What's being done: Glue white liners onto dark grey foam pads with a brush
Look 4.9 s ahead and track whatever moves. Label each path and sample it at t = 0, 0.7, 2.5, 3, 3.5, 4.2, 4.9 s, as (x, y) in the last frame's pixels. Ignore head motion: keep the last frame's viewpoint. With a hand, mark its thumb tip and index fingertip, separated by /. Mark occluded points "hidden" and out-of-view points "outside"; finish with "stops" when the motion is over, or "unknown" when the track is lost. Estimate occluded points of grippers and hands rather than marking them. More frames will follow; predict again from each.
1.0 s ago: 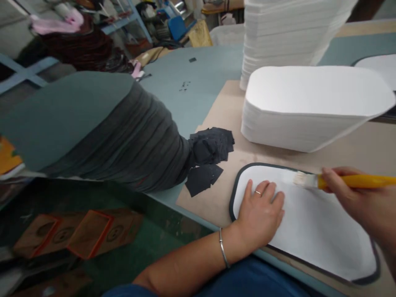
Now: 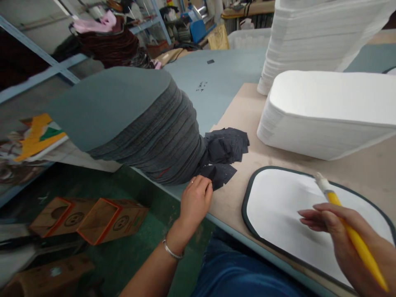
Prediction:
yellow-handled glue brush: (350, 231) (368, 215) hidden (250, 81) outside outside outside
dark grey oval foam pad: (108, 103) (108, 103) (80, 87) (128, 134) (307, 235) (322, 220) (325, 216)
small black fabric patch: (213, 176) (317, 207) hidden hidden hidden hidden hidden
left hand: (211, 184)/(214, 189) (307, 197)/(298, 205) (66, 112)/(77, 124) (235, 251)/(241, 243) (224, 186)/(230, 184) (255, 195)/(243, 202) (256, 194)/(245, 202)
right hand: (315, 215)/(307, 210) (334, 208)/(345, 209) unknown

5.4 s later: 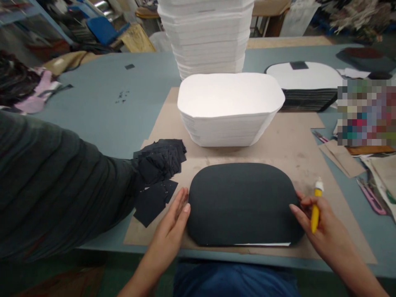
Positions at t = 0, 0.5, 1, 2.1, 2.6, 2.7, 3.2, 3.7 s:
yellow-handled glue brush: (317, 205) (290, 213) (266, 221) (182, 61) (196, 32) (210, 40) (289, 43) (209, 71)
left hand: (188, 204)/(184, 188) (197, 195)/(193, 178) (233, 167)/(241, 157) (245, 127)/(240, 117) (243, 127)/(240, 117) (242, 127)/(240, 118) (242, 126)/(242, 117) (200, 51)/(210, 87)

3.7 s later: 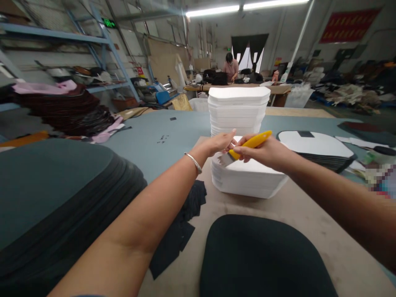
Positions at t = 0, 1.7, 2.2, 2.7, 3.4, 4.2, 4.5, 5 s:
yellow-handled glue brush: (246, 147) (305, 145) (281, 151) (312, 199) outside (364, 291) (357, 287) outside
white oval liner sheet: (251, 163) (257, 154) (235, 86) (299, 109) (276, 285) (268, 274) (266, 273) (277, 274)
left hand: (237, 129)/(239, 146) (269, 132)/(267, 130) (218, 15)/(218, 9) (238, 81)/(252, 88) (219, 250)/(213, 261) (219, 246)/(211, 257) (218, 247)/(211, 258) (221, 247)/(214, 254)
right hand: (236, 149)/(241, 153) (290, 151)/(292, 152) (266, 162)/(271, 159) (317, 179)/(323, 165) outside (335, 290)/(344, 291) (334, 292)/(342, 293) (339, 294)/(352, 291)

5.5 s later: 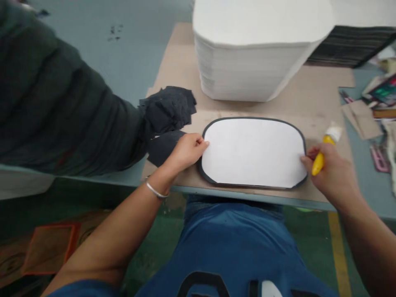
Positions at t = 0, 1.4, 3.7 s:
yellow-handled glue brush: (325, 150) (263, 132) (269, 153)
right hand: (303, 159)/(309, 155) (261, 141)/(256, 137) (250, 157)/(248, 153)

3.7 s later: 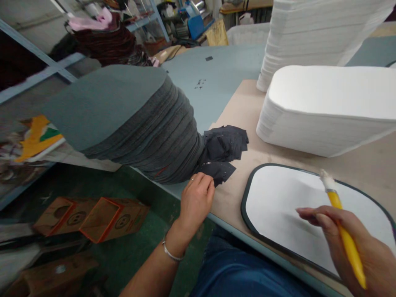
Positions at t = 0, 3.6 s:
yellow-handled glue brush: (342, 227) outside
dark grey oval foam pad: (104, 101) (324, 257)
small black fabric patch: (215, 173) (318, 181)
left hand: (211, 181)/(214, 186) (258, 206)/(255, 204)
right hand: (312, 221)/(307, 213) outside

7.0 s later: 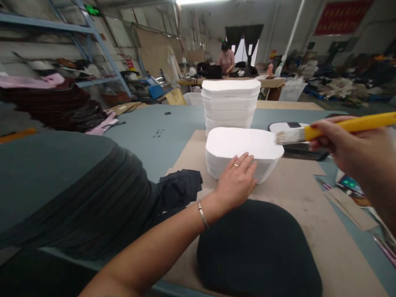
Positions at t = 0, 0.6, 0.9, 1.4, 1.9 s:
yellow-handled glue brush: (334, 129) (218, 119) (221, 108) (262, 114) (286, 134)
left hand: (254, 179)/(255, 166) (254, 169)/(253, 162) (253, 169)/(254, 162) (253, 166)/(254, 160) (253, 150)/(248, 155)
right hand: (293, 122)/(291, 124) (213, 121)/(213, 123) (215, 112)/(217, 113) (256, 117)/(257, 119) (279, 133)/(283, 139)

